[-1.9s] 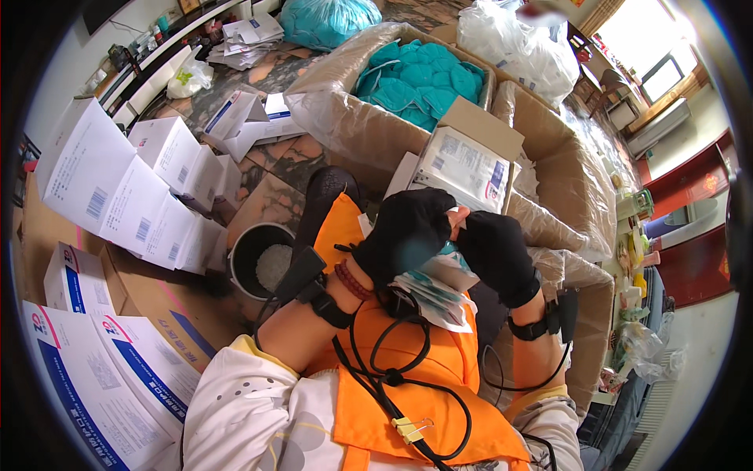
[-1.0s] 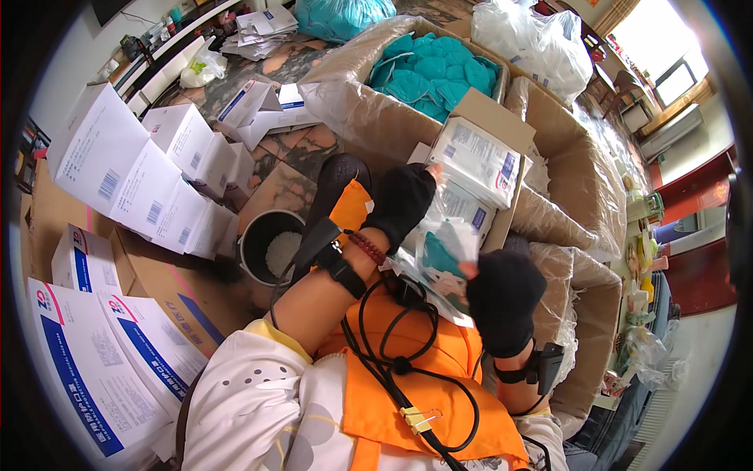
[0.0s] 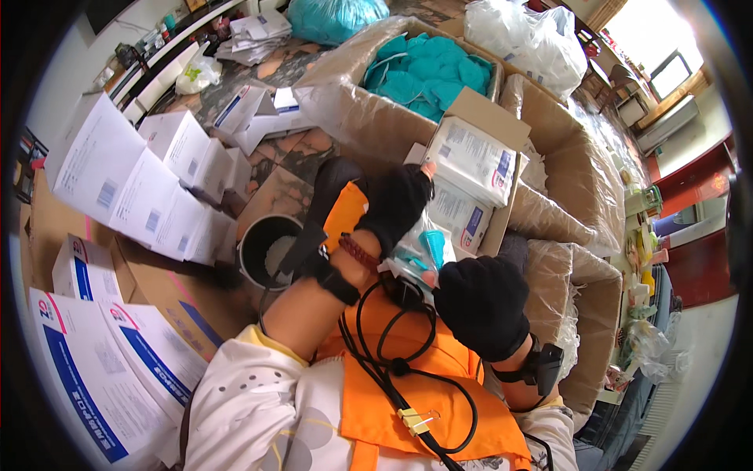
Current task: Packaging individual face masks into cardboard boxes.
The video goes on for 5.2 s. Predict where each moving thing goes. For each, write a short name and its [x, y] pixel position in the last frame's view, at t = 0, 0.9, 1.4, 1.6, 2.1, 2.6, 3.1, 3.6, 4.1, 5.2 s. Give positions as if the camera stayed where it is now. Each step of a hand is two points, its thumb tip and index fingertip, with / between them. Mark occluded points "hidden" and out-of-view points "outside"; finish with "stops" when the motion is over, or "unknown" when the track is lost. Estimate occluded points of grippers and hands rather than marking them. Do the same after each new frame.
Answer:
teal mask in white wrapper: [426, 253] [409, 265] [438, 271] [438, 271] [438, 271] [438, 271] hidden hidden hidden hidden
teal mask in white wrapper: [456, 214] [456, 214] [444, 216] [436, 213] [463, 214] [441, 236] [409, 251] [406, 256] [442, 255] hidden
teal mask in white wrapper: hidden hidden hidden hidden hidden hidden [455, 212] [455, 212] [438, 210] [441, 239]
left hand: [434, 162]/[426, 190] [429, 174]/[424, 172] [430, 186]/[431, 186] [423, 181]/[423, 180] [456, 186]/[449, 175] [456, 172]/[447, 194] [407, 146]/[394, 161] [429, 162]/[421, 158] [424, 178]/[424, 179] [453, 182]/[443, 195]
right hand: [430, 288]/[447, 289] [420, 264]/[410, 241] [452, 224]/[450, 198] [440, 227]/[438, 199] [484, 199]/[479, 192] [452, 214]/[455, 215] [423, 277]/[430, 270] [401, 264]/[407, 254] [441, 225]/[439, 196] [456, 218]/[458, 216]

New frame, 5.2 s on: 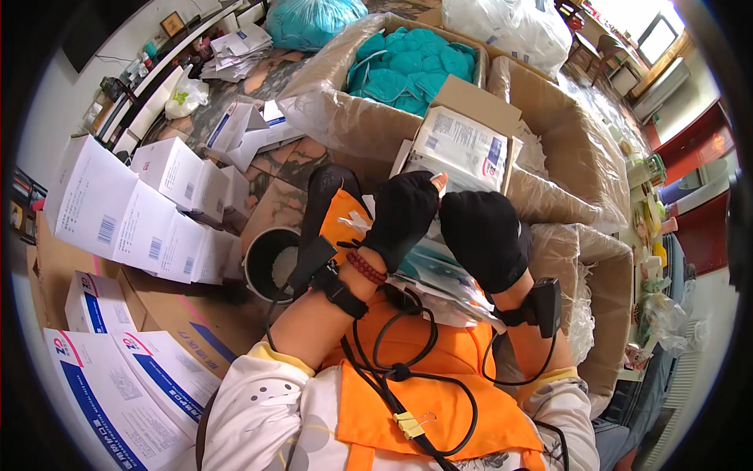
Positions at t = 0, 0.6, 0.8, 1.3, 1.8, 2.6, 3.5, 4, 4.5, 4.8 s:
teal mask in white wrapper: [435, 239] [405, 256] [408, 256] [439, 259] hidden hidden hidden hidden hidden hidden
teal mask in white wrapper: hidden [450, 210] [450, 210] [415, 192] [429, 193] [440, 207] [418, 210] [458, 170] [441, 222] [441, 222]
teal mask in white wrapper: [461, 147] [461, 147] [461, 147] [461, 147] [461, 147] [461, 147] [461, 147] [461, 147] [461, 147] [444, 140]
left hand: [442, 179]/[435, 193] [402, 170]/[390, 155] [413, 168]/[406, 154] [416, 234]/[422, 225] [431, 232]/[425, 221] [441, 162]/[433, 168] [392, 126]/[389, 137] [370, 110]/[359, 102] [408, 164]/[413, 149] [399, 157]/[396, 143]
right hand: [449, 216]/[450, 215] [414, 270]/[421, 250] [408, 263]/[410, 245] [418, 221]/[424, 192] [453, 192]/[447, 185] [441, 184]/[444, 188] [443, 240]/[448, 237] [485, 160]/[488, 153] [437, 187]/[445, 165] [458, 166]/[461, 140]

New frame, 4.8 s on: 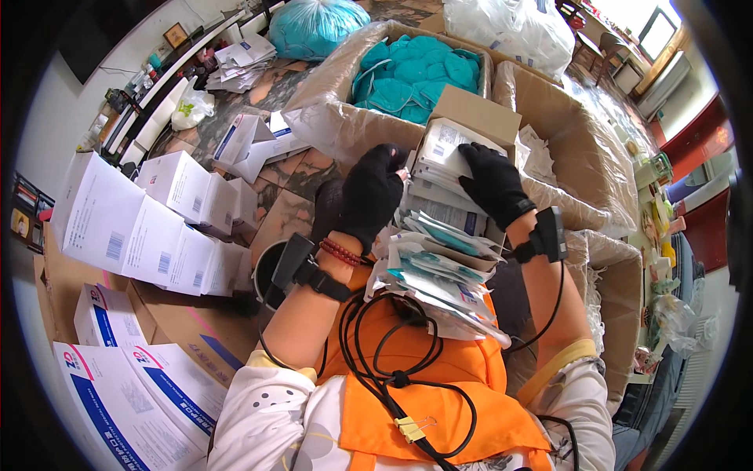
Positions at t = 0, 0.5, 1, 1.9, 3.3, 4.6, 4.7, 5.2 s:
teal mask in white wrapper: [449, 151] [452, 145] [465, 199] [424, 218] hidden hidden hidden hidden
teal mask in white wrapper: hidden hidden hidden [461, 161] [436, 199] [450, 210] hidden hidden
teal mask in white wrapper: hidden hidden hidden hidden [464, 163] [452, 162] [455, 167] [463, 200]
left hand: [404, 170]/[401, 156] [407, 160]/[405, 150] [451, 165]/[444, 149] [419, 141]/[414, 159] [390, 123]/[395, 139] [413, 156]/[412, 146] [421, 151]/[416, 135] [474, 154]/[459, 166]
right hand: [464, 176]/[466, 150] [475, 159]/[469, 149] [493, 172]/[489, 166] [444, 226]/[449, 224] [466, 236]/[474, 232] [473, 159]/[469, 153] [484, 149]/[479, 144] [467, 176]/[467, 179]

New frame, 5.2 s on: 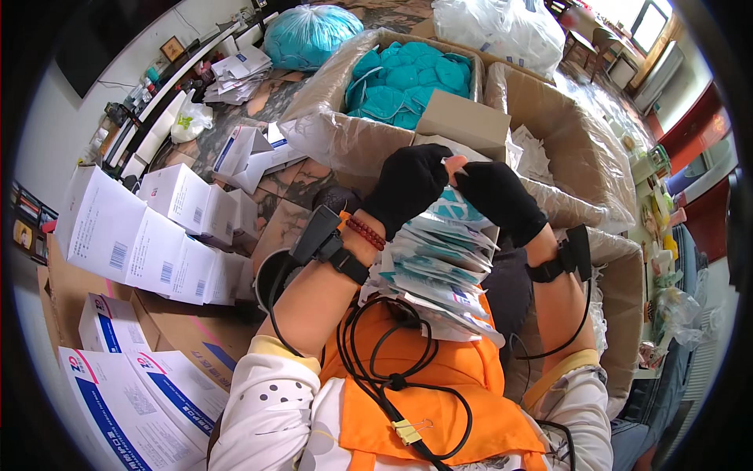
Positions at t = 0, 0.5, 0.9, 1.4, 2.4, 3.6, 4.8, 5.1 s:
teal mask in white wrapper: [453, 203] [418, 209] [412, 211] [436, 216] hidden hidden hidden hidden
teal mask in white wrapper: hidden [450, 169] [450, 169] [438, 163] [448, 196] [409, 190] hidden hidden
teal mask in white wrapper: hidden hidden hidden hidden hidden [455, 167] [446, 160] [450, 182]
left hand: [461, 157]/[448, 169] [406, 135]/[400, 155] [398, 146]/[381, 135] [411, 183]/[409, 181] [455, 156]/[445, 155] [413, 122]/[406, 103] [423, 164]/[401, 135] [447, 150]/[438, 149]
right hand: [456, 178]/[457, 181] [437, 220]/[449, 220] [430, 216]/[431, 211] [448, 190]/[452, 163] [453, 174]/[455, 171] [431, 207]/[434, 206] [479, 145]/[477, 141] [469, 170]/[466, 165]

